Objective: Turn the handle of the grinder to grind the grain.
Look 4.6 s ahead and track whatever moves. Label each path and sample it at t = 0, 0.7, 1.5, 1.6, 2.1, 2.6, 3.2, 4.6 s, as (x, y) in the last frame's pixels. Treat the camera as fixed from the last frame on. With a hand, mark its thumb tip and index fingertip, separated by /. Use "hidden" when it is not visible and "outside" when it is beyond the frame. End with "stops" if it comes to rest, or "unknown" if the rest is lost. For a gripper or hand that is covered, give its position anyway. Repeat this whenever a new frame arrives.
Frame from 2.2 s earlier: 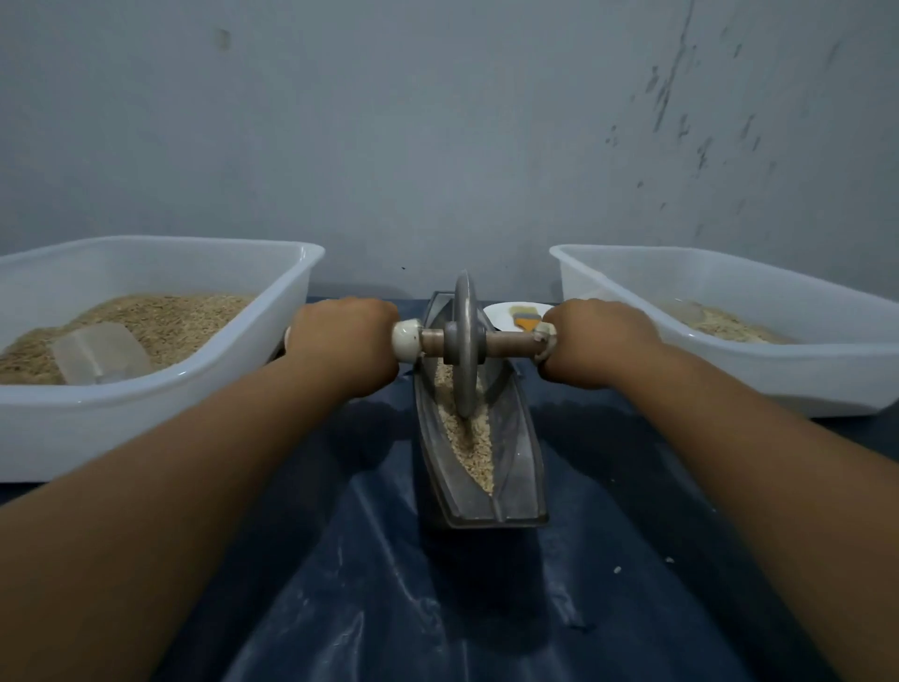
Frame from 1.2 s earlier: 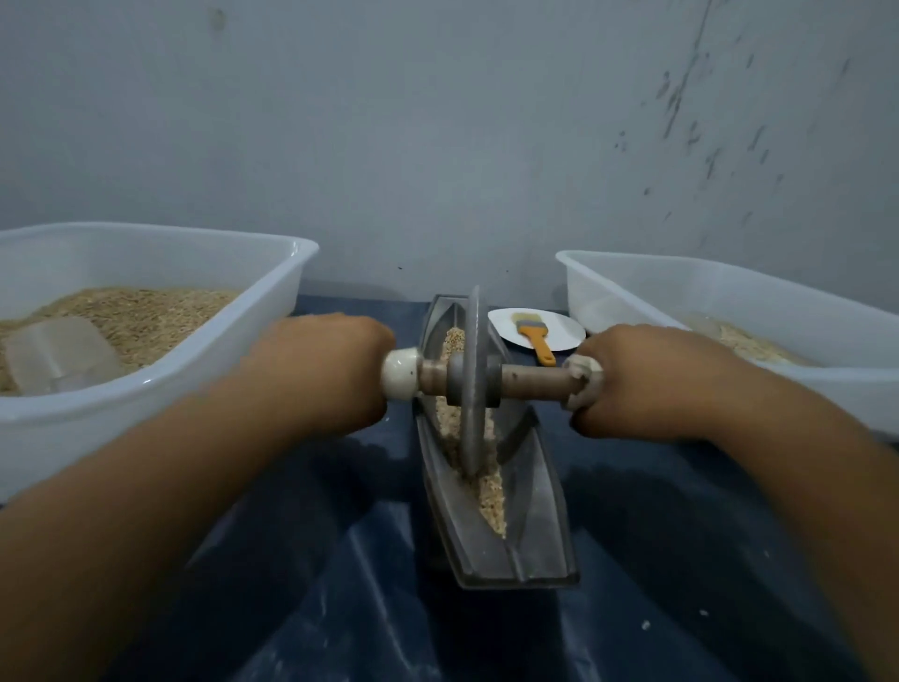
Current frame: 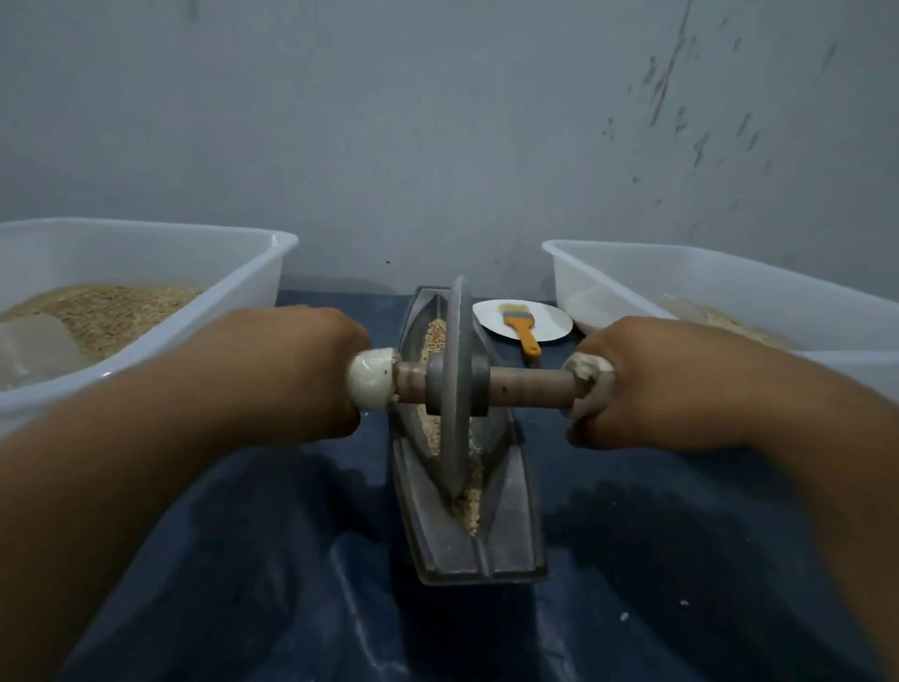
metal grinding wheel with axle handles: (457, 384) (460, 374) (460, 364) (463, 381) (458, 369) (460, 364) (462, 369) (471, 385)
left hand: (346, 410)/(347, 392) (357, 388)/(344, 374) (360, 376)/(354, 362) (349, 410)/(343, 388) (354, 380)/(345, 367) (359, 368)/(347, 362) (355, 377)/(349, 365) (361, 402)/(355, 388)
right hand: (573, 429)/(562, 400) (557, 393)/(580, 384) (554, 380)/(572, 377) (566, 413)/(580, 393) (562, 387)/(577, 380) (556, 373)/(572, 372) (565, 395)/(580, 380) (548, 421)/(572, 396)

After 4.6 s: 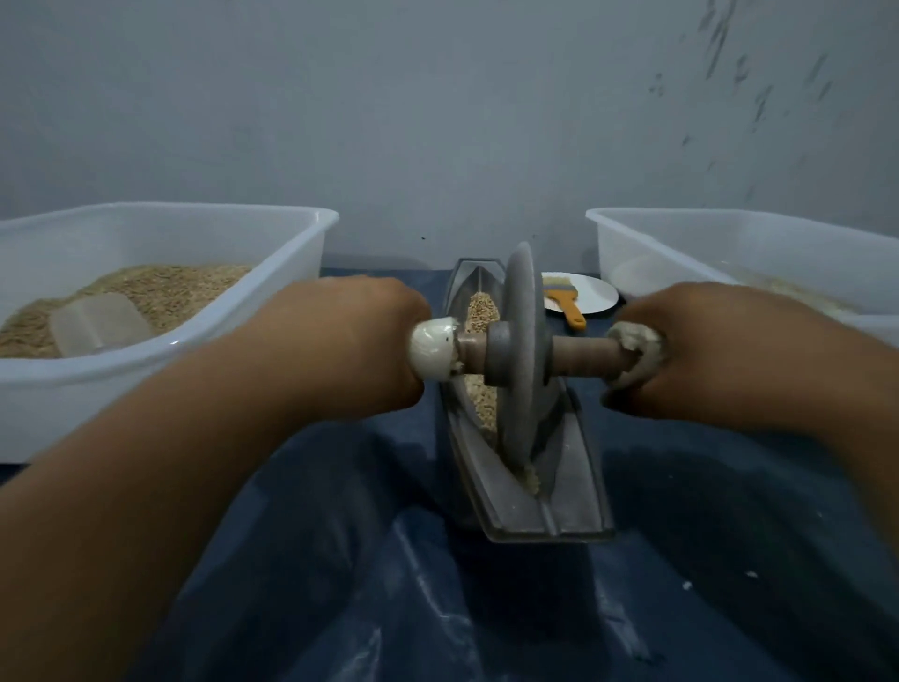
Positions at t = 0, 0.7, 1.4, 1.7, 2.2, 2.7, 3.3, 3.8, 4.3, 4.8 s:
metal grinding wheel with axle handles: (521, 354) (508, 332) (489, 290) (517, 329) (504, 314) (503, 326) (498, 303) (532, 351) (481, 292) (508, 338)
left hand: (410, 372)/(405, 357) (415, 338)/(412, 330) (409, 291)/(413, 284) (425, 313)/(421, 302) (417, 315)/(416, 304) (422, 329)/(419, 308) (415, 309)/(416, 297) (422, 335)/(412, 318) (409, 310)/(402, 303) (408, 354)/(411, 337)
right hand: (602, 390)/(627, 366) (577, 332)/(594, 330) (567, 306)/(575, 288) (590, 365)/(611, 357) (591, 331)/(602, 330) (593, 349)/(607, 341) (580, 315)/(593, 314) (612, 401)/(617, 387) (564, 296)/(582, 283) (605, 360)/(624, 353)

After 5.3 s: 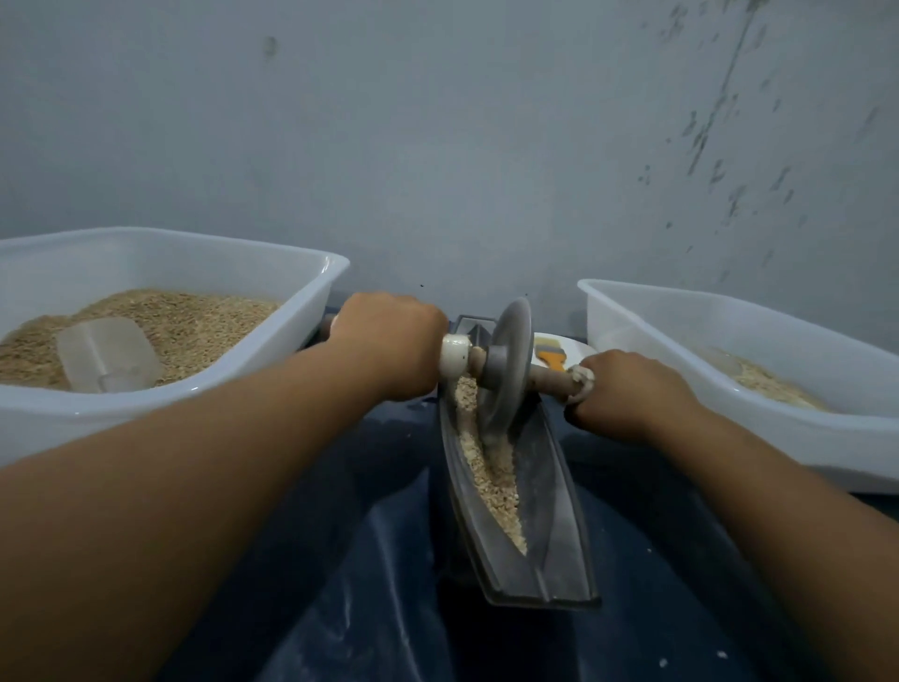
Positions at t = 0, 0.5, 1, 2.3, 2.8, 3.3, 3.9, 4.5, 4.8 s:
metal grinding wheel with axle handles: (507, 368) (525, 424) (501, 367) (500, 392) (520, 414) (522, 427) (509, 407) (493, 387) (507, 433)
left hand: (425, 363)/(426, 346) (402, 419)/(400, 405) (422, 365)/(426, 349) (409, 392)/(405, 382) (412, 424)/(415, 401) (414, 444)/(422, 410) (420, 413)/(425, 392) (416, 391)/(420, 378) (401, 439)/(395, 422)
right hand: (570, 402)/(585, 399) (634, 475)/(637, 461) (574, 402)/(588, 396) (586, 421)/(601, 412) (594, 464)/(597, 445) (617, 493)/(618, 478) (577, 424)/(597, 427) (568, 410)/(580, 408) (610, 483)/(624, 467)

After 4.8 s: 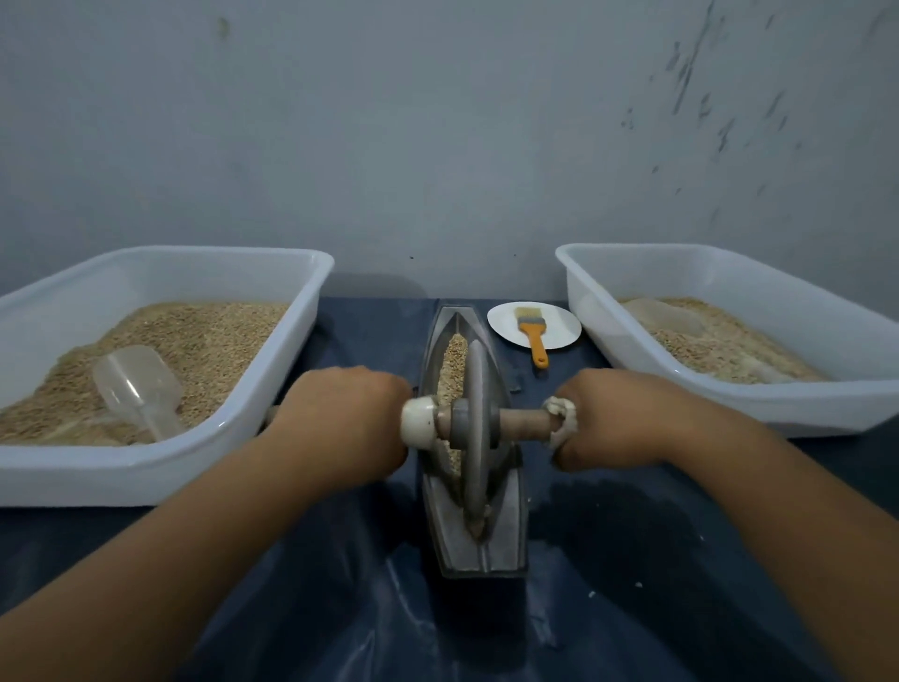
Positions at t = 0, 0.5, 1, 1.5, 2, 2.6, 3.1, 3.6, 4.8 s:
metal grinding wheel with axle handles: (476, 425) (479, 419) (475, 404) (476, 387) (462, 384) (474, 381) (469, 390) (466, 399) (472, 414)
left hand: (390, 436)/(381, 425) (398, 422)/(393, 409) (400, 421)/(400, 405) (412, 395)/(413, 379) (407, 407)/(399, 395) (407, 380)/(412, 370) (405, 395)/(397, 385) (401, 402)/(390, 395) (394, 433)/(388, 417)
right hand: (561, 460)/(575, 444) (556, 450)/(567, 434) (542, 424)/(558, 414) (534, 406)/(548, 402) (533, 391)/(544, 388) (533, 398)/(549, 397) (533, 396)/(550, 395) (534, 403)/(551, 398) (537, 424)/(561, 418)

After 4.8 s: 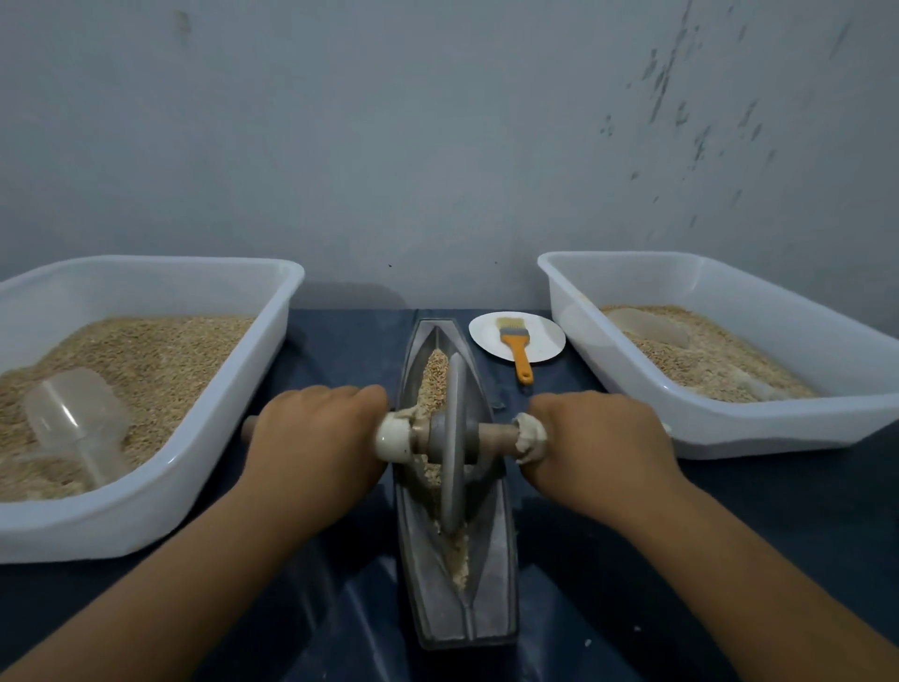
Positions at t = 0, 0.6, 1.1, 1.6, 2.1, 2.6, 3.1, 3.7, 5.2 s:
metal grinding wheel with axle handles: (454, 439) (452, 412) (447, 389) (449, 391) (454, 392) (456, 367) (450, 459) (454, 413) (443, 403)
left hand: (369, 461)/(361, 445) (382, 424)/(385, 401) (385, 416)/(388, 393) (382, 418)/(379, 395) (383, 417)/(387, 391) (390, 370)/(383, 356) (356, 490)/(346, 467) (366, 428)/(368, 411) (363, 423)/(359, 412)
right hand: (523, 447)/(548, 441) (524, 455)/(530, 440) (505, 428)/(509, 410) (507, 435)/(510, 415) (507, 437)/(510, 417) (498, 372)/(508, 366) (538, 453)/(558, 446) (527, 436)/(538, 425) (510, 402)/(521, 403)

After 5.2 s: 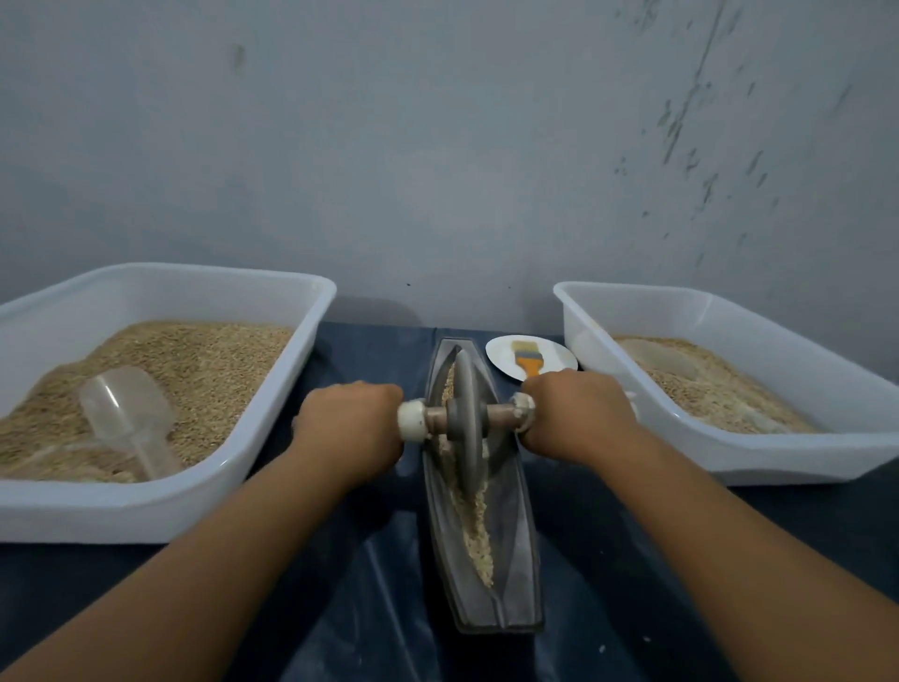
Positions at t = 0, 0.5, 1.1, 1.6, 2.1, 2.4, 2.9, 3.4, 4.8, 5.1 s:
metal grinding wheel with axle handles: (466, 419) (478, 450) (477, 442) (493, 470) (483, 469) (480, 423) (471, 445) (480, 464) (474, 425) (484, 473)
left hand: (391, 433)/(388, 423) (387, 460)/(381, 454) (391, 450)/(389, 440) (387, 467)/(379, 457) (392, 481)/(392, 458) (400, 426)/(399, 414) (393, 456)/(381, 443) (388, 466)/(378, 457) (397, 429)/(393, 419) (387, 480)/(374, 467)
right hand: (529, 422)/(540, 423) (543, 461)/(556, 453) (541, 454)/(551, 448) (556, 500)/(563, 483) (552, 496)/(565, 478) (531, 440)/(548, 438) (535, 451)/(550, 444) (544, 472)/(564, 465) (529, 425)/(539, 426) (550, 476)/(570, 471)

